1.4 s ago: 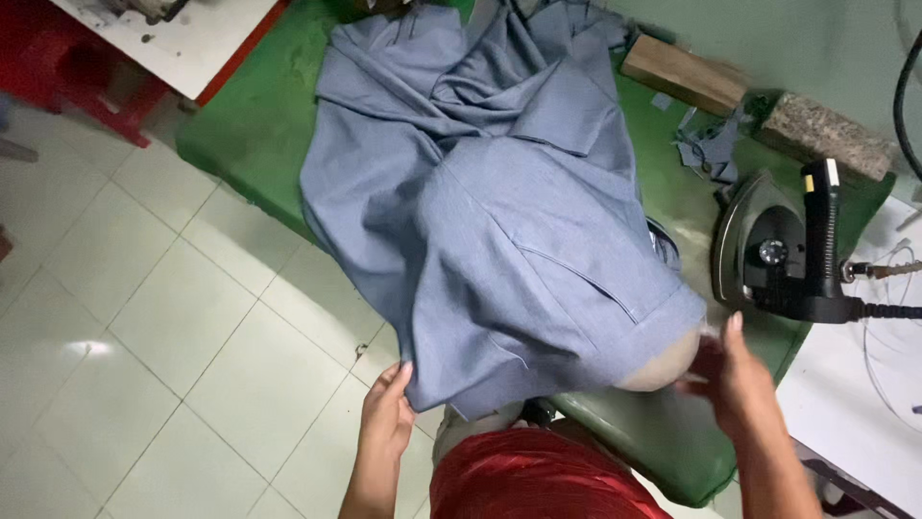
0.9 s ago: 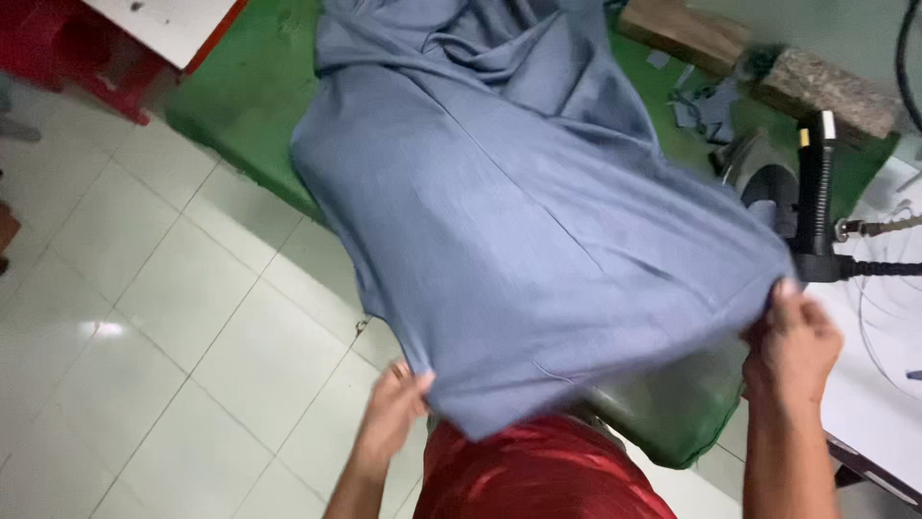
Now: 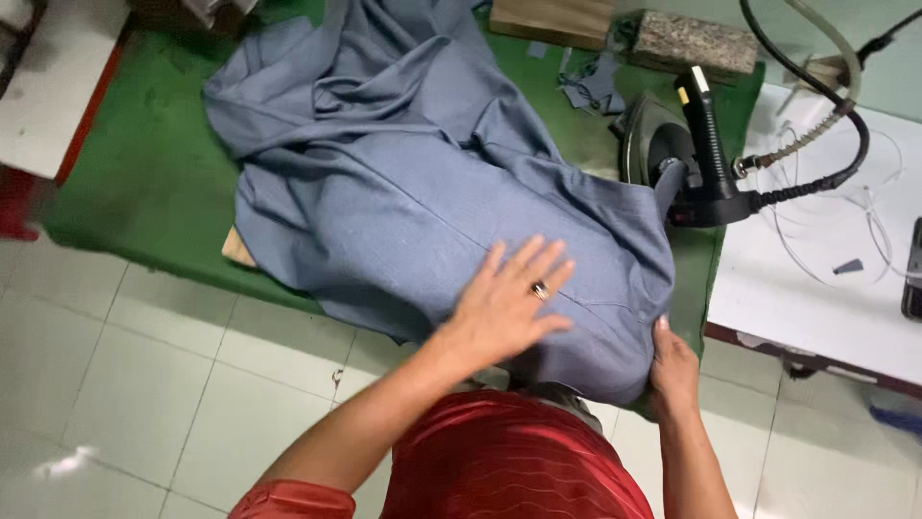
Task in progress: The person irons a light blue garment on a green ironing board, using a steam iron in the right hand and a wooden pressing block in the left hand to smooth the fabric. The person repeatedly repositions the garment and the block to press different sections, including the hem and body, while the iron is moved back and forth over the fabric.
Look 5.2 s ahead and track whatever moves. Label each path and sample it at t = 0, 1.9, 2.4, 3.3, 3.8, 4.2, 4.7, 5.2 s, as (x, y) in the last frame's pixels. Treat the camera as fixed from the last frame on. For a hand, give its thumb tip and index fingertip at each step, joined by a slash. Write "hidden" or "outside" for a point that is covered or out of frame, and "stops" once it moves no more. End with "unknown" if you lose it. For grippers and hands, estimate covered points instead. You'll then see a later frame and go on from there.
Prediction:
light blue garment: (447, 202) (410, 191) (395, 173) (423, 223) (359, 195) (405, 186) (390, 186) (375, 187)
black steam iron: (684, 159) (722, 254) (436, 223) (319, 140) (418, 184) (482, 235) (419, 179) (399, 175)
left hand: (569, 326)/(570, 264) (396, 203)/(401, 177) (326, 164)/(346, 142) (412, 313)/(390, 290) (299, 234)/(301, 218) (355, 189)/(377, 145) (338, 161)/(363, 194) (342, 153)/(348, 143)
right hand: (659, 322)/(643, 335) (736, 303)/(748, 285) (418, 211)/(475, 211) (231, 119)/(295, 105) (361, 169)/(424, 156) (441, 212)/(510, 207) (355, 144)/(426, 155) (342, 149)/(409, 149)

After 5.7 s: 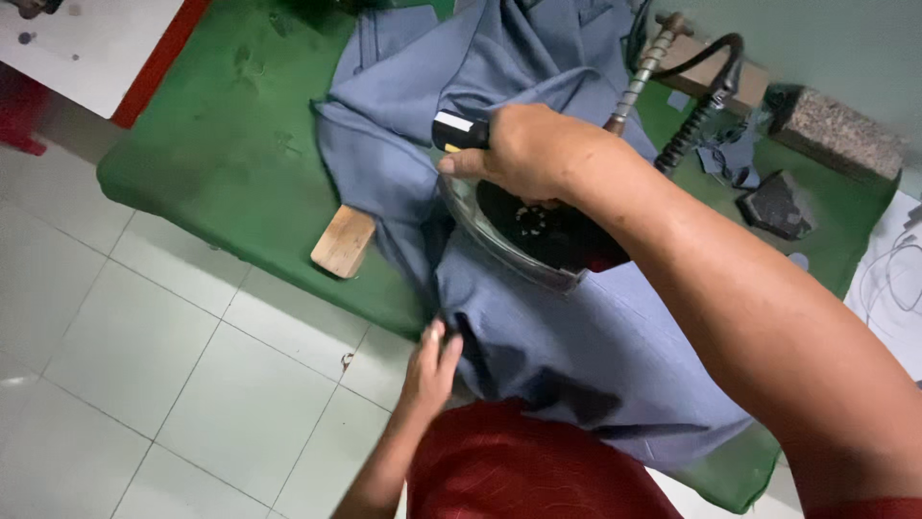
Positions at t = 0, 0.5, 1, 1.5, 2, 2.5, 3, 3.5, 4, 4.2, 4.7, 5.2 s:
light blue garment: (519, 281) (584, 214) stops
black steam iron: (530, 216) (506, 191) (650, 301) (691, 351) (590, 264) (523, 233) (746, 415) (796, 468) (907, 472) outside (830, 181) (833, 184)
light wooden pressing block: (343, 242) (343, 242) (330, 243) (270, 325) (368, 221) (375, 285) (642, 247) (517, 217) (708, 364) (753, 363) (481, 209) (468, 172)
left hand: (458, 349)/(445, 329) (414, 306)/(403, 272) (389, 215)/(342, 169) (251, 332)/(278, 315) (338, 207)/(375, 185) (341, 260)/(374, 256) (605, 324)/(693, 245) (517, 262)/(550, 205) (694, 438)/(760, 411) (737, 439)/(815, 406) (499, 236)/(480, 172) (484, 190)/(482, 131)
right hand: (446, 165)/(503, 186) (413, 144)/(485, 166) (580, 263)/(639, 267) (650, 317)/(701, 327) (517, 219)/(577, 231) (432, 191)/(500, 196) (718, 346)/(752, 375) (799, 438)/(826, 465) (921, 435)/outside outside (903, 98)/(876, 136) (873, 299)/(848, 281)

